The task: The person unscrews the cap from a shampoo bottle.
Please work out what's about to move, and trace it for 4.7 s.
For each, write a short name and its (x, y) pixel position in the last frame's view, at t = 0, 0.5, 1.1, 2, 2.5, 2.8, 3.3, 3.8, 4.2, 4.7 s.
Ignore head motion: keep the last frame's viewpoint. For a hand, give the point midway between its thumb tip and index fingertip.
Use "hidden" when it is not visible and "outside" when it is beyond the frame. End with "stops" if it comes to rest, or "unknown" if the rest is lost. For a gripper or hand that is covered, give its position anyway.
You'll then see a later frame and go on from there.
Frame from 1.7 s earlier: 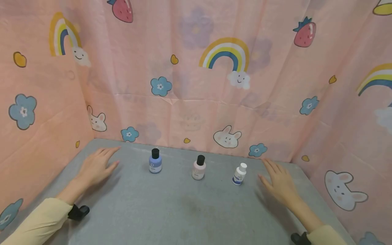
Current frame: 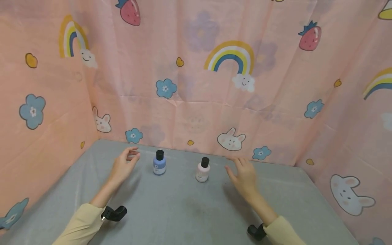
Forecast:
left hand: (146, 149) (150, 151) (152, 153) (158, 155) (162, 157) (163, 158) (165, 160) stops
right hand: (232, 162) (217, 160) (199, 156) (181, 153) (177, 153) (175, 153) (173, 153) stops

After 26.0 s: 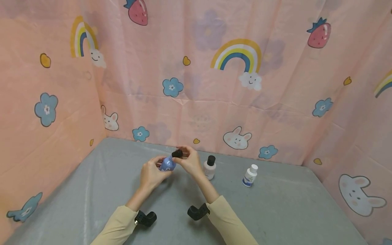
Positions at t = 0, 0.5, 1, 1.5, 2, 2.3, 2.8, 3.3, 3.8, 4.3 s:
black bottle cap: (178, 154) (175, 153) (177, 154) (176, 157) (174, 160) (174, 161) (173, 163) (173, 165) (172, 167) (171, 168)
left hand: (175, 163) (173, 161) (172, 159) (171, 158) (170, 158) (170, 158) (169, 159) (168, 158) (167, 158) (163, 161)
right hand: (180, 152) (179, 151) (179, 153) (179, 156) (179, 160) (179, 161) (178, 162) (178, 165) (177, 166) (176, 167)

